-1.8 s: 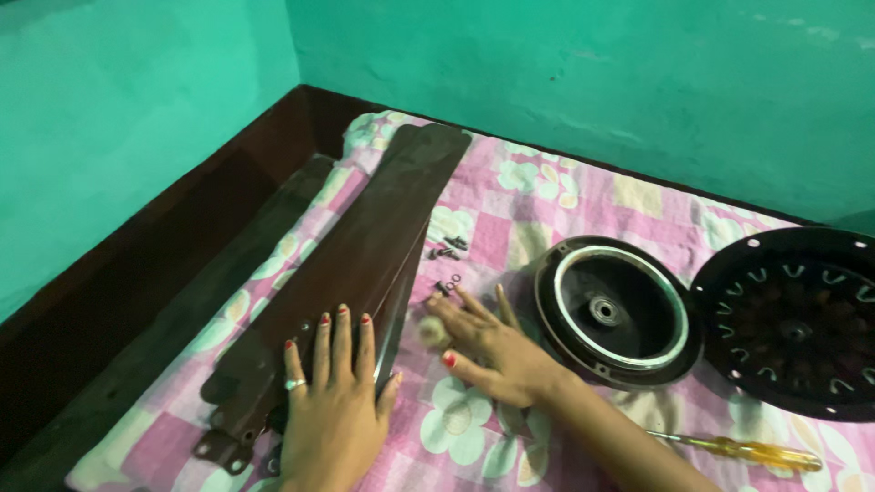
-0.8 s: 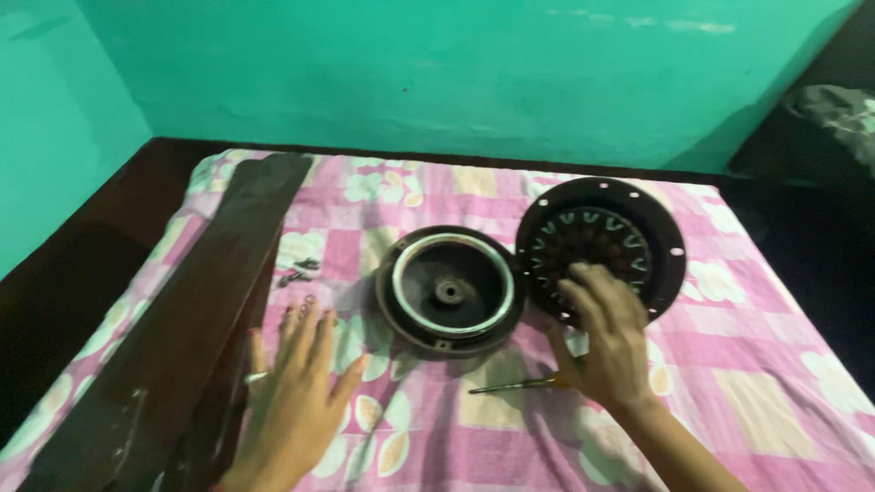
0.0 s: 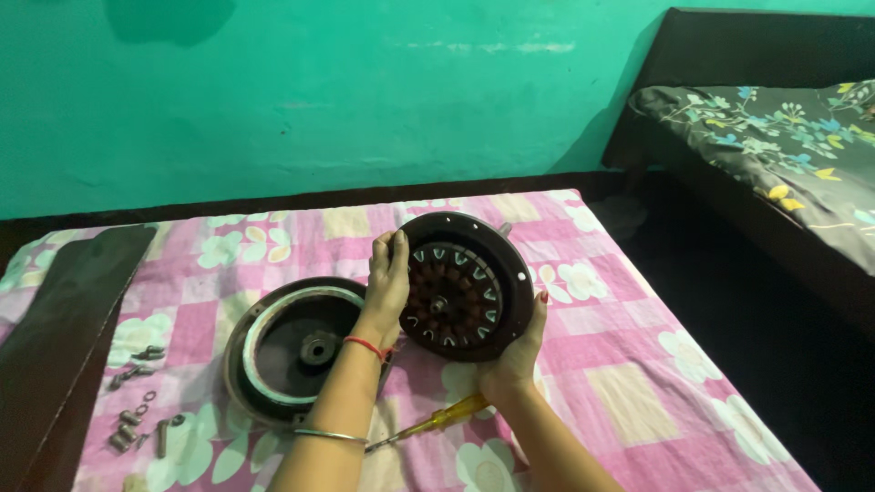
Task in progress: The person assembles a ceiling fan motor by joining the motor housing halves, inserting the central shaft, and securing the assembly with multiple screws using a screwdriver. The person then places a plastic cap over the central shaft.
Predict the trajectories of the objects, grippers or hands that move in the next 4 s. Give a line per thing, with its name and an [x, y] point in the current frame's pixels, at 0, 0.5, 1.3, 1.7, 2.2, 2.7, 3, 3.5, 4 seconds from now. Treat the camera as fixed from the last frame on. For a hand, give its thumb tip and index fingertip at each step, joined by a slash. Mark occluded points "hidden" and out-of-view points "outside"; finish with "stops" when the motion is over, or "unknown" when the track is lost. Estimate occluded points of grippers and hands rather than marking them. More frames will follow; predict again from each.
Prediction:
black motor housing half with stator and shaft: [458, 286] [515, 273] [501, 283] stops
round motor housing half with silver ring: [304, 351] [304, 351] [304, 351] [284, 363] [284, 357] [283, 343] [285, 395] [284, 396] [294, 365]
left hand: [400, 233]/[406, 233] [446, 216]/[447, 218] [282, 326]/[259, 301] [189, 375]/[195, 364] [185, 385]/[206, 358] [133, 382]/[191, 345] [154, 373]/[178, 376] [158, 375]/[179, 340] [187, 368]/[236, 349]
right hand: [545, 296]/[498, 272] [602, 279]/[552, 256] [380, 350]/[395, 321] [348, 326]/[349, 335] [365, 320]/[337, 329] [424, 299]/[371, 313] [418, 297]/[385, 341] [350, 322]/[330, 348] [352, 301]/[336, 311]

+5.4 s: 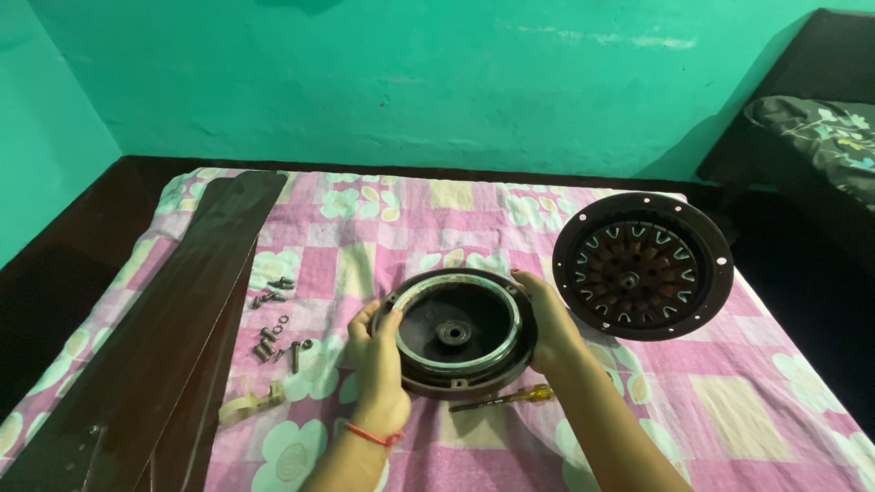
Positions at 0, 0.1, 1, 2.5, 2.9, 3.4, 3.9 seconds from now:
round motor housing half with silver ring: [455, 331] [455, 333] [453, 312] [454, 313] [454, 319] [489, 305] [489, 305]
left hand: [393, 309]/[382, 300] [397, 316]/[383, 306] [393, 315]/[370, 303] [383, 317]/[380, 296] [432, 323]/[392, 283] [526, 368]/[499, 296] [671, 370]/[634, 275]
right hand: [516, 270]/[498, 285] [514, 269]/[498, 284] [540, 267]/[509, 268] [524, 283]/[505, 276] [487, 299]/[527, 264] [680, 329]/[760, 282] [762, 299]/[723, 299]

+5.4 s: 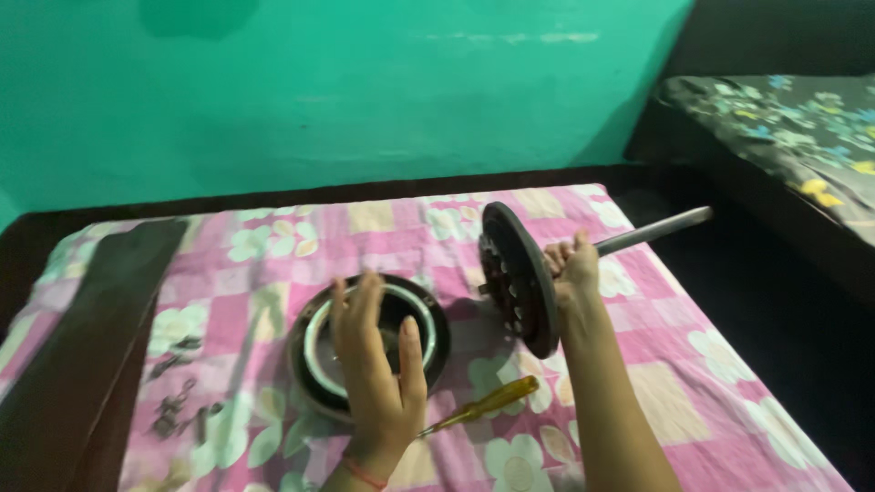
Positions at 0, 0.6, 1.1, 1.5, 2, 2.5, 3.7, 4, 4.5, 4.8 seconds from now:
black motor housing half with stator and shaft: [526, 277] [526, 283] [500, 301] [409, 327] [338, 331] [339, 343] [342, 344] [350, 357] [358, 352] [353, 347]
yellow-handled screwdriver: [485, 405] [472, 410] [458, 322] [393, 361] [301, 392] [288, 377] [299, 389] [295, 404] [311, 382] [349, 351]
left hand: [411, 327]/[386, 289] [443, 428]/[448, 399] [469, 349]/[453, 304] [401, 394]/[390, 348] [333, 415]/[302, 333] [313, 406]/[296, 334] [344, 417]/[297, 325] [346, 414]/[272, 314] [359, 336]/[345, 405] [391, 317]/[380, 381]
right hand: [588, 224]/[574, 252] [604, 198]/[588, 245] [542, 214]/[537, 268] [438, 242]/[436, 296] [339, 261]/[349, 307] [333, 265]/[345, 308] [331, 326]/[335, 311] [388, 348]/[396, 308] [367, 455]/[453, 327] [368, 449]/[448, 328]

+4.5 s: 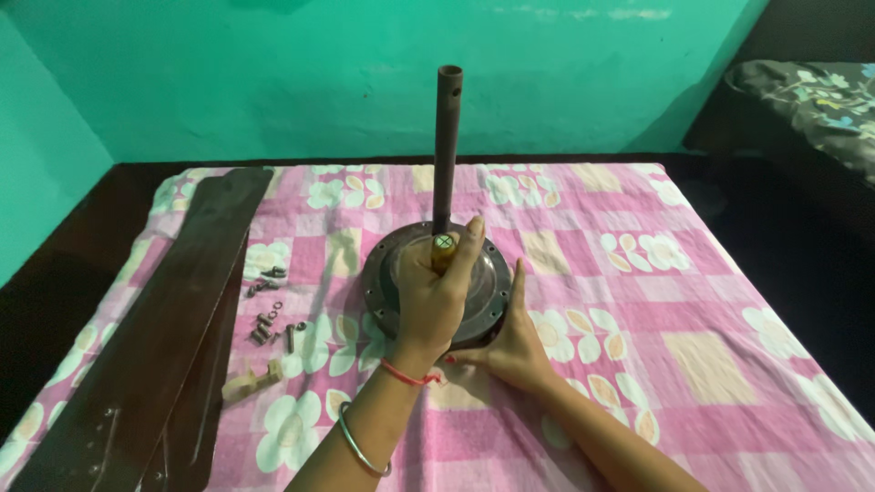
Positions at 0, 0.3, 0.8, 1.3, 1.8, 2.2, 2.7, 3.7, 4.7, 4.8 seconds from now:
yellow-handled screwdriver: [443, 254] [467, 241] [464, 243] [463, 237] [463, 237] [334, 238] [379, 398] stops
left hand: [477, 229]/[459, 285] [500, 220]/[485, 274] [499, 233]/[470, 272] [495, 233]/[477, 266] [507, 215]/[480, 261] [381, 214]/[349, 274] [428, 430]/[393, 401] [265, 299]/[254, 298] [410, 327]/[408, 321] [416, 332]/[413, 324]
right hand: [450, 357]/[531, 259] [451, 353]/[525, 262] [447, 355]/[519, 264] [447, 356]/[508, 268] [448, 355]/[511, 268] [444, 359]/[503, 271] [438, 359]/[482, 274] [310, 397]/[295, 344] [444, 366]/[442, 354] [457, 357]/[462, 336]

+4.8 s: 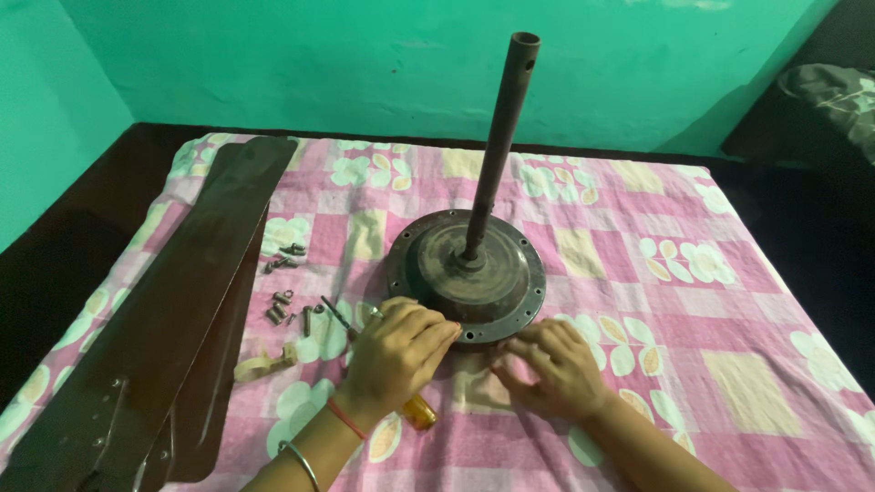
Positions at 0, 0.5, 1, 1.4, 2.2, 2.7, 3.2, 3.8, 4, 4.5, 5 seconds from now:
yellow-handled screwdriver: [407, 400] [407, 400] [407, 400] [407, 400] [407, 400] [407, 400] [407, 400] [407, 400] [407, 400] [407, 400] [396, 382]
small metal screw: hidden [470, 335] [479, 332] [480, 329] hidden hidden hidden hidden [440, 308] [477, 308] [476, 318]
left hand: [455, 335]/[454, 327] [462, 348]/[465, 332] [466, 355]/[472, 332] [465, 354]/[473, 330] [315, 260]/[314, 254] [261, 280]/[256, 281] [275, 286]/[267, 291] [339, 262]/[334, 256] [429, 308]/[424, 298] [441, 343]/[445, 333] [390, 399]/[412, 380]
right hand: [494, 364]/[503, 344] [490, 359]/[493, 323] [493, 359]/[497, 326] [492, 359]/[496, 325] [417, 383]/[406, 360] [300, 334]/[293, 316] [302, 324]/[292, 295] [383, 334]/[378, 309] [451, 318]/[452, 294] [486, 321]/[484, 294] [486, 329]/[480, 311]

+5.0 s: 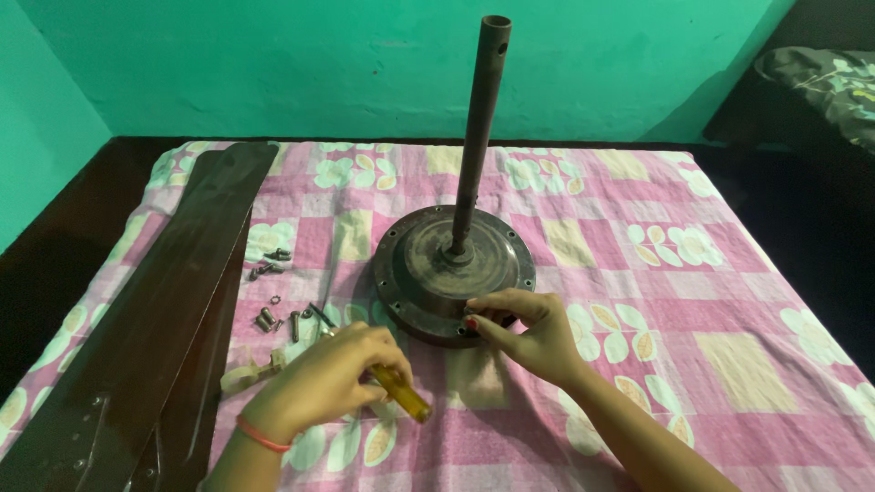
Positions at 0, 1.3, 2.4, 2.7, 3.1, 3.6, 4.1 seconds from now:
yellow-handled screwdriver: [390, 383] [469, 263] [521, 247] [518, 247] [509, 242] [506, 236] [513, 240]
left hand: [384, 401]/[406, 379] [475, 255]/[447, 212] [533, 259]/[516, 167] [528, 244]/[516, 156] [520, 239]/[510, 151] [517, 234]/[502, 151] [526, 242]/[512, 153]

